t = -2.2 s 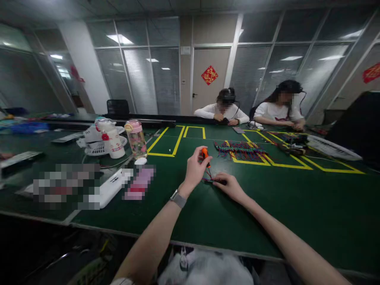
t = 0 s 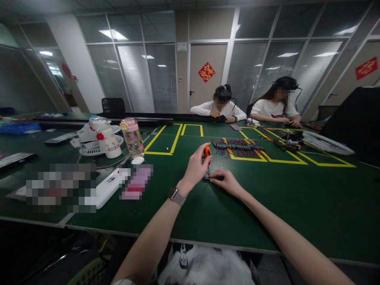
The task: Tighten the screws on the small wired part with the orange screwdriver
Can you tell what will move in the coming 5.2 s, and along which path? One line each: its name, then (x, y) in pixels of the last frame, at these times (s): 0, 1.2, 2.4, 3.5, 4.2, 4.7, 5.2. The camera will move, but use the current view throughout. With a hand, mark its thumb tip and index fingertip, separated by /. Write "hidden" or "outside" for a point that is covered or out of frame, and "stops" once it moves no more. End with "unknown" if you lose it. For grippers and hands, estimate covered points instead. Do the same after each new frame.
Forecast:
left hand: (211, 157)/(211, 144) (208, 155)/(214, 147) (211, 153)/(211, 149) (206, 150)/(213, 146) (209, 153)/(214, 147) (208, 153)/(212, 147) (206, 151)/(212, 146)

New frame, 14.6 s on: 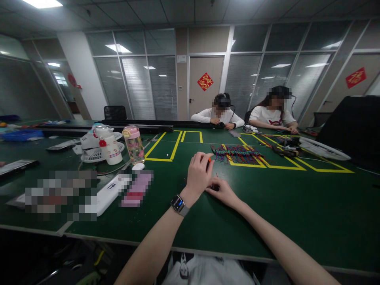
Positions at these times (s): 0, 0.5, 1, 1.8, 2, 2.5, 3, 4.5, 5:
left hand: (212, 161)/(213, 155) (212, 161)/(213, 155) (208, 157)/(210, 154) (206, 157)/(209, 154) (204, 156)/(208, 152) (206, 157)/(209, 154) stops

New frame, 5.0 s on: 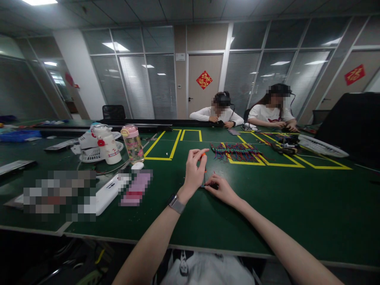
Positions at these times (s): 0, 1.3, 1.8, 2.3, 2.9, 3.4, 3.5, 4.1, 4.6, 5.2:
left hand: (205, 156)/(209, 151) (208, 157)/(209, 152) (205, 156)/(209, 150) (205, 157)/(210, 149) (206, 157)/(211, 150) (207, 159)/(209, 149) (210, 161)/(209, 152) stops

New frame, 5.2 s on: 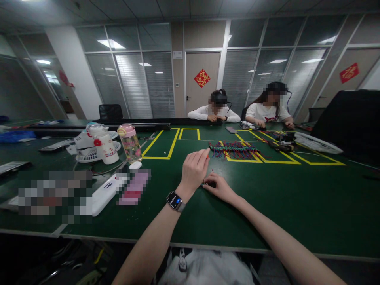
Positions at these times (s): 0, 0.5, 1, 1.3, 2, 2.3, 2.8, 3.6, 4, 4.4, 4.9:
right hand: (204, 186)/(203, 185) (204, 186)/(203, 185) (204, 186)/(202, 185) (204, 186)/(202, 185) (204, 186)/(202, 185) (204, 186)/(202, 185) (204, 186)/(202, 185) (204, 186)/(202, 185) (204, 210)/(192, 203) (194, 214)/(180, 202) (208, 183)/(206, 178)

